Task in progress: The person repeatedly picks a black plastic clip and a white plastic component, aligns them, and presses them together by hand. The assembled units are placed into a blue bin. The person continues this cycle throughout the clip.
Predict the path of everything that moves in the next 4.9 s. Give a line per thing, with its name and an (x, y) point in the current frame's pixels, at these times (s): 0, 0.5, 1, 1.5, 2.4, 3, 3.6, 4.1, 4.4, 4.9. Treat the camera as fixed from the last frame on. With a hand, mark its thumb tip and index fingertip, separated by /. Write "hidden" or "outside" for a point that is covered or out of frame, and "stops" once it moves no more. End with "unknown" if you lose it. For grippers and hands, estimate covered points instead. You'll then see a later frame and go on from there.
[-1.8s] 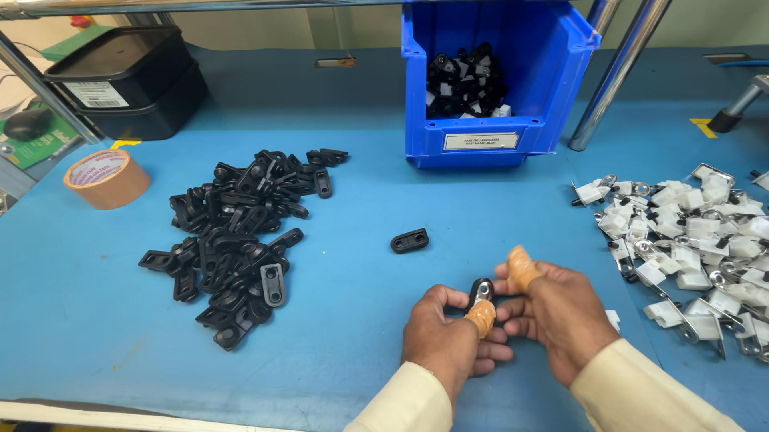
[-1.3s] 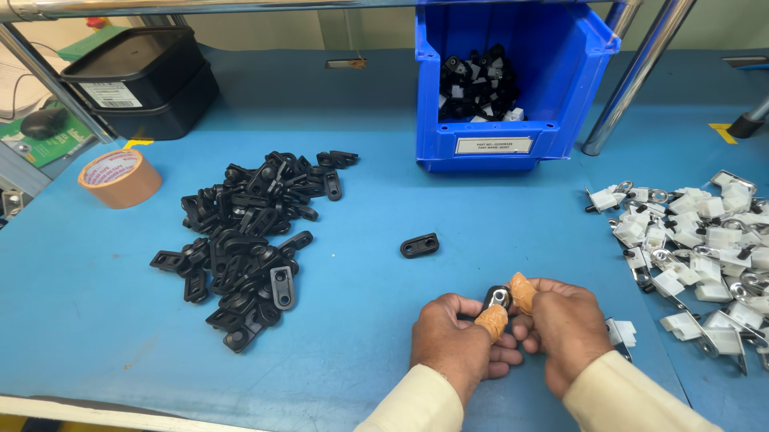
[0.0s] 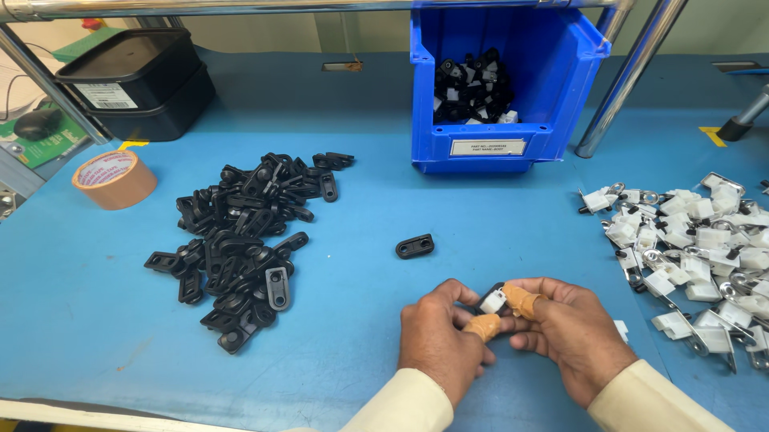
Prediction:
assembled black and white clip: (493, 301) (477, 107) hidden hidden hidden hidden hidden hidden hidden hidden
black plastic clip: (415, 246) (415, 246) (419, 246) (426, 249) (497, 305) (494, 300) (488, 297) (483, 295) (494, 304) (491, 309)
white component with metal plate: (621, 331) (621, 331) (621, 331) (596, 341) (515, 286) (503, 285) (494, 293) (491, 284) stops
left hand: (491, 327)/(479, 309) (408, 279)/(407, 277) (403, 250)/(406, 231) (414, 257)/(414, 236) (484, 305)/(470, 296) (480, 303)/(471, 313) (467, 284)/(472, 292) (476, 312)/(476, 317) (469, 312)/(473, 314) (462, 295)/(473, 308)
right hand: (515, 291)/(505, 294) (540, 157)/(528, 153) (643, 327)/(629, 309) (592, 363)/(603, 318) (516, 298)/(517, 272) (500, 299)/(502, 266) (492, 302)/(485, 277) (496, 297)/(485, 270) (493, 286)/(483, 273) (498, 294)/(481, 272)

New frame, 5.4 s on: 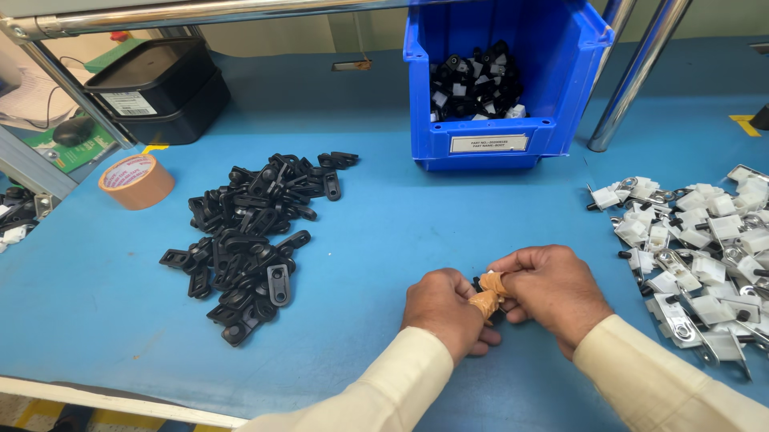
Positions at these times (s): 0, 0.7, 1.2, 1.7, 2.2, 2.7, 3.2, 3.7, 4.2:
black plastic clip: (490, 305) (487, 298) (468, 302) (473, 303) (478, 304) (476, 301) (474, 300) (490, 323) (498, 283)
white component with metal plate: (487, 282) (485, 285) (468, 296) (474, 300) (480, 300) (477, 297) (475, 299) (492, 319) (496, 285)
left hand: (477, 299)/(475, 307) (500, 298)/(477, 305) (468, 320)/(454, 293) (483, 317)/(468, 291) (487, 321)/(477, 293) (482, 320)/(473, 287) (480, 314)/(469, 290) (467, 317)/(469, 296) (478, 291)/(497, 298)
right hand: (502, 277)/(490, 274) (500, 276)/(495, 275) (494, 288)/(487, 297) (511, 306)/(492, 298) (517, 316)/(497, 301) (509, 308)/(495, 308) (510, 312)/(496, 303) (504, 307)/(501, 307) (520, 292)/(507, 299)

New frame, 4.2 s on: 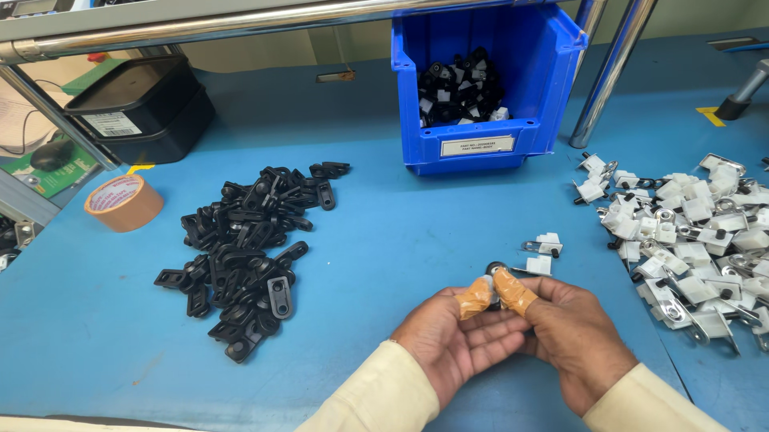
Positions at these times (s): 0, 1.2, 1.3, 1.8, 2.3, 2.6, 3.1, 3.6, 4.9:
black plastic clip: (495, 281) (480, 282) (479, 283) (482, 286) (493, 299) (498, 297) (505, 303) (502, 307) (500, 301)
white component with metal plate: (494, 283) (480, 281) (479, 283) (483, 285) (496, 300) (499, 299) (505, 307) (504, 310) (507, 300)
left hand: (477, 290)/(496, 296) (468, 300)/(473, 296) (467, 300)/(475, 297) (472, 305)/(474, 299) (487, 326)/(496, 305) (499, 317)/(500, 305) (503, 326)/(500, 311) (504, 325)/(501, 313) (495, 313)/(496, 308)
right hand: (517, 288)/(505, 296) (505, 306)/(490, 310) (503, 307)/(492, 311) (516, 313)/(495, 311) (523, 297)/(509, 294) (531, 290)/(516, 288) (525, 282)/(515, 286) (521, 285)/(513, 290) (527, 310)/(512, 278)

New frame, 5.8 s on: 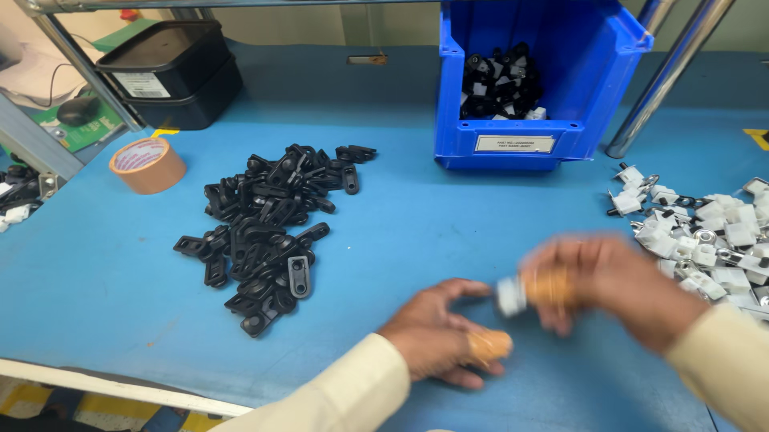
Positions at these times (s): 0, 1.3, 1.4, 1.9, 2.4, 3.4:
black plastic clip: (314, 234) (432, 294) (430, 282) (421, 288) (421, 290) (500, 318)
white component with metal plate: hidden (590, 266) (597, 269) (543, 331) (547, 317) (506, 297)
left hand: (493, 336)/(484, 299) (422, 302)/(434, 283) (433, 319)/(433, 291) (402, 290)/(409, 270) (401, 290)/(401, 275) (486, 312)/(473, 311)
right hand: (540, 269)/(531, 253) (594, 275)/(587, 250) (599, 279)/(592, 261) (547, 336)/(540, 310) (550, 346)/(547, 300) (512, 315)/(509, 278)

